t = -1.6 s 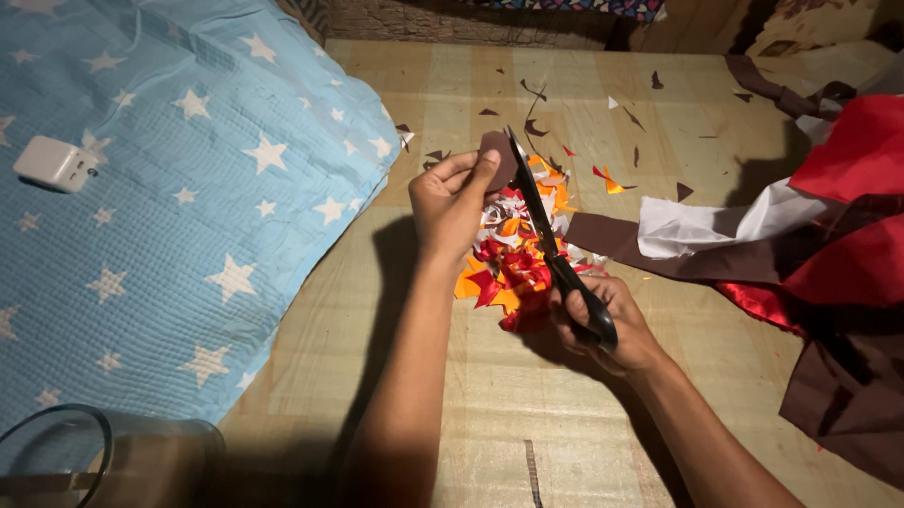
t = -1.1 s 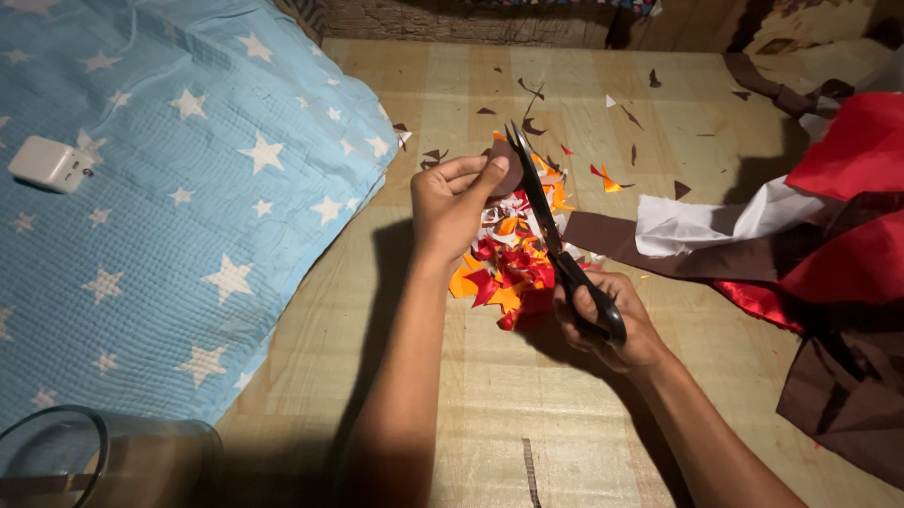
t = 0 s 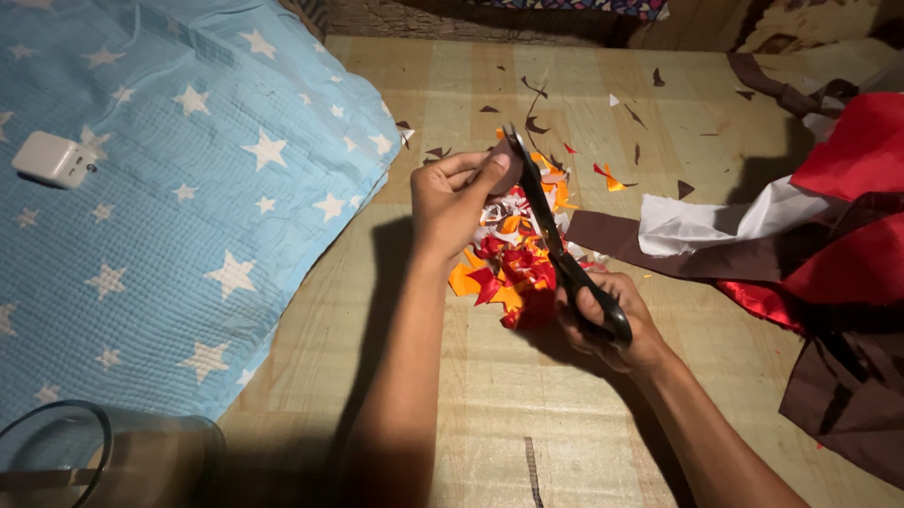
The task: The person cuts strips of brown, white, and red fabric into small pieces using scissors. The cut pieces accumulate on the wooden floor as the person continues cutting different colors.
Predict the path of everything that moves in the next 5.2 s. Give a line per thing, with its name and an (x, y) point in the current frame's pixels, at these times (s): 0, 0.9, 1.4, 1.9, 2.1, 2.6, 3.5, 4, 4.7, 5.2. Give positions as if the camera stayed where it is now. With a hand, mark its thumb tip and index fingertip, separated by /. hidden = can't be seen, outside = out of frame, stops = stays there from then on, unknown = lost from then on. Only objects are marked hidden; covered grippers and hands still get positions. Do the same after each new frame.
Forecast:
black-handled scissors: (559, 255) (556, 254) (568, 249) (568, 249) (564, 251) (562, 249) (572, 234) (575, 290) (587, 265) (587, 265)
small brown fabric piece: (506, 165) (504, 170) (501, 170) (517, 170) (510, 168) (517, 172) (502, 162) (585, 241) (589, 249) hidden
left hand: (501, 160)/(502, 156) (500, 170)/(500, 168) (497, 169)/(499, 161) (515, 169)/(516, 165) (509, 162)/(508, 158) (515, 166)/(513, 162) (501, 161)/(507, 162) (570, 227)/(573, 224) (578, 241)/(577, 248) (538, 224)/(530, 230)
right hand: (584, 293)/(565, 306) (580, 293)/(566, 306) (586, 295)/(570, 305) (593, 290)/(571, 299) (591, 290)/(569, 300) (584, 288)/(569, 305) (567, 289)/(586, 293) (592, 272)/(607, 228) (624, 252)/(623, 253) outside

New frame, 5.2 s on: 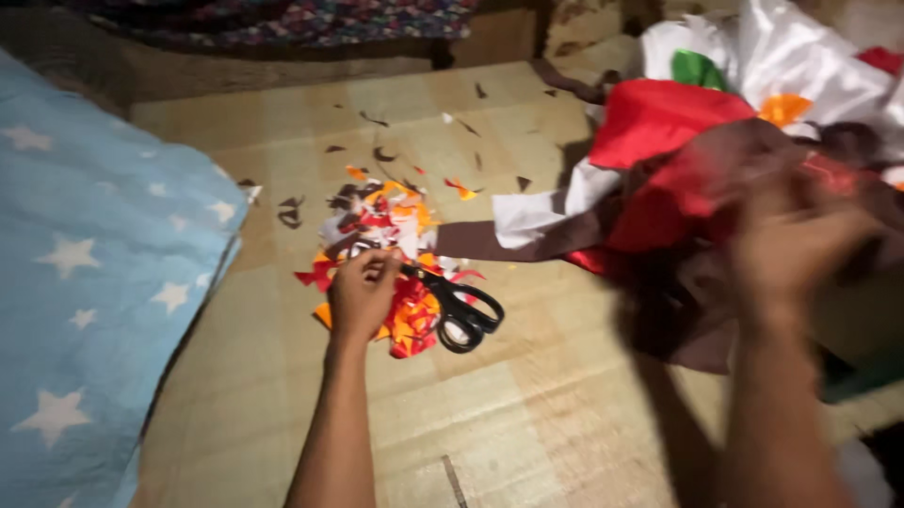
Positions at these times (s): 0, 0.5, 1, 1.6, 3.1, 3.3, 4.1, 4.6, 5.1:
black-handled scissors: (435, 284) (435, 284) (435, 284) hidden (424, 305) (419, 302) (348, 377) (344, 352) (361, 317)
long red fabric strip: (671, 198) (671, 198) (671, 198) (514, 230) (461, 238) (457, 227) (446, 214) (445, 209) (455, 230)
large ragged brown fabric: (685, 303) (685, 303) (685, 303) (680, 244) (590, 269) stops
left hand: (402, 259)/(399, 266) (400, 266)/(399, 271) (402, 261)/(402, 272) (390, 258)/(410, 257) (367, 244)/(377, 238) (365, 229)/(365, 212) (332, 217)/(329, 205) (323, 216)/(321, 200) (344, 242)/(338, 217)
right hand: (742, 191)/(754, 184) (751, 236)/(739, 220) (617, 244)/(642, 253) (438, 235)/(429, 244) (459, 325)/(450, 288) (451, 312)/(438, 288) (392, 386)/(348, 399) (363, 395)/(357, 373) (381, 352)/(373, 349)

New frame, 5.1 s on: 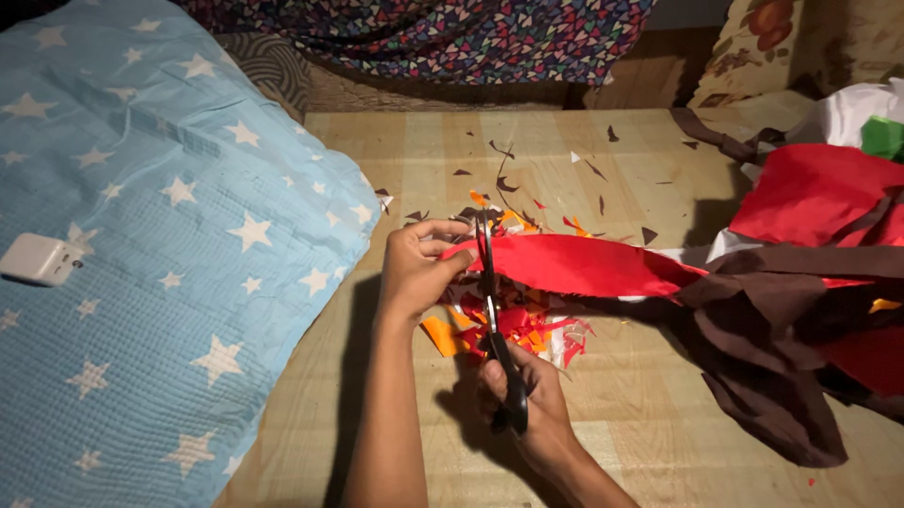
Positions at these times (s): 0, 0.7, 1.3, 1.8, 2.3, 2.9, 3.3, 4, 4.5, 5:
black-handled scissors: (494, 330) (488, 340) (487, 343) (492, 339) (485, 355) (519, 313) (520, 311) (522, 311) (538, 302) (516, 310)
long red fabric strip: (579, 265) (602, 277) (603, 280) (589, 251) (574, 237) (576, 242) (578, 241) (576, 235) (629, 270) (629, 270)
left hand: (470, 256)/(468, 233) (528, 284)/(513, 259) (555, 293)/(538, 264) (476, 236)/(484, 228) (472, 225)/(467, 210) (488, 233)/(483, 218) (500, 234)/(483, 212) (498, 233)/(480, 210) (469, 227)/(461, 209) (466, 216)/(459, 207)
right hand: (488, 366)/(477, 361) (463, 394)/(475, 347) (461, 397)/(481, 343) (474, 385)/(477, 355) (467, 396)/(464, 380) (510, 350)/(503, 336) (511, 348)/(505, 337) (503, 341)/(501, 330) (536, 333)/(520, 324) (528, 359)/(499, 332)

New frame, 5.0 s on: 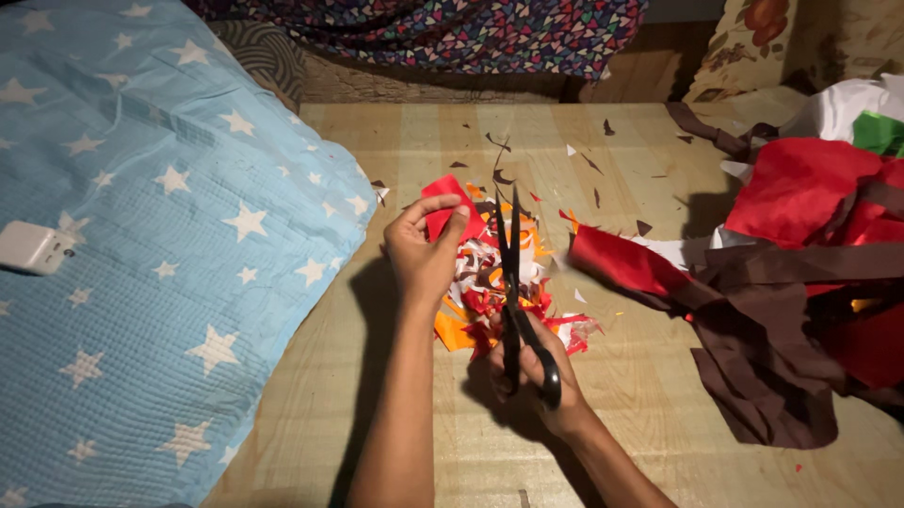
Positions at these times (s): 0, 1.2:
small square red fabric piece: (452, 207) (469, 213)
left hand: (463, 210)/(456, 200) (491, 222)/(477, 197)

